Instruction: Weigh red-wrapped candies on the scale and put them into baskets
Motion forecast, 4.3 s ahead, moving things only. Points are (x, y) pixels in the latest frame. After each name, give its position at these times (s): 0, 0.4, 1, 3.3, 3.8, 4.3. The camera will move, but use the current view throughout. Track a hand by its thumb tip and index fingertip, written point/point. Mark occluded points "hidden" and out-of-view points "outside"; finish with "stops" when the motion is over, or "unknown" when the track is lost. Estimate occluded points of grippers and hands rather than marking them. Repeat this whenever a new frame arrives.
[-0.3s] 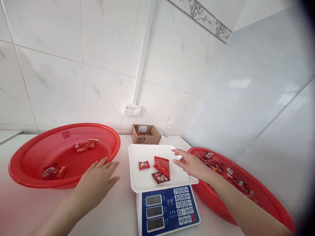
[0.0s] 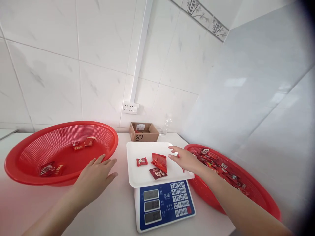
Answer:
small red candy with white print: (142, 161) (142, 161) (147, 158) (152, 162) stops
bright red candy packet: (159, 161) (156, 159) (161, 152) (157, 153) stops
right hand: (170, 154)/(168, 147) (159, 164)/(154, 155) (148, 167)/(145, 158) (198, 173)/(201, 181) (198, 162)/(199, 160) (173, 152)/(171, 149)

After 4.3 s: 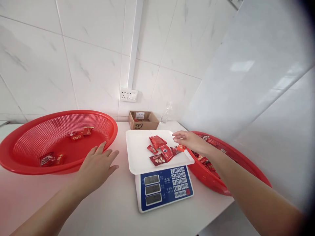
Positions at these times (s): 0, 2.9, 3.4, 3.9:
small orange-red candy: (181, 148) (152, 150) stops
left hand: (116, 163)/(118, 152) outside outside/(6, 168) (35, 154)/(42, 143)

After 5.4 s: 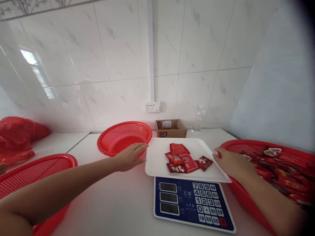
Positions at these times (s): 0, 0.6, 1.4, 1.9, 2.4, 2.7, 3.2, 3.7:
dark red candy packet: (176, 168) (177, 167) (148, 143) (127, 148) stops
small dark red candy packet: (204, 163) (204, 163) (204, 163) (204, 163) (199, 158) (172, 138) hidden hidden
left hand: (146, 160)/(148, 146) (184, 174)/(184, 161) (150, 147)/(152, 146) (196, 164)/(189, 145) (207, 163)/(200, 157) (175, 143)/(173, 139) (116, 151)/(113, 140) (83, 164)/(87, 148)

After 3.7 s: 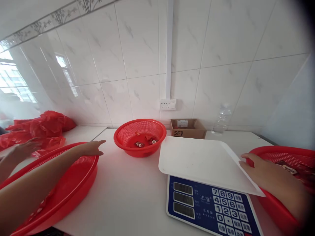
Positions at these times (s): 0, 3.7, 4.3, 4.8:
oblong red candy packet: hidden hidden (209, 159) (167, 149)
left hand: (103, 154)/(106, 140) (174, 209)/(182, 213) (171, 207)/(180, 211) (156, 167)/(156, 162)
right hand: (241, 159)/(242, 156) outside (245, 158)/(241, 146) outside

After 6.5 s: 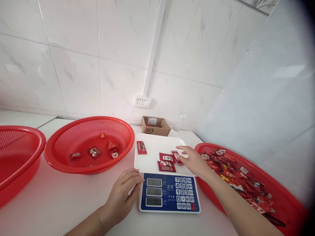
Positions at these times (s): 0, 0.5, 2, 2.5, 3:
red candy with white label: (167, 158) (162, 151) (170, 150) stops
left hand: (137, 184)/(144, 184) (137, 183)/(144, 183) (138, 183)/(141, 179) stops
right hand: (177, 154)/(174, 148) (160, 154)/(158, 146) (227, 179)/(223, 174) (232, 171)/(232, 166) (239, 180)/(238, 176)

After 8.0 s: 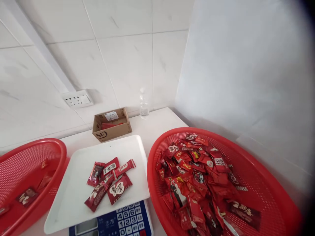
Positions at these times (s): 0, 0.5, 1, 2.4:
dark red candy packet: (96, 197) (96, 197) (96, 197) (88, 184)

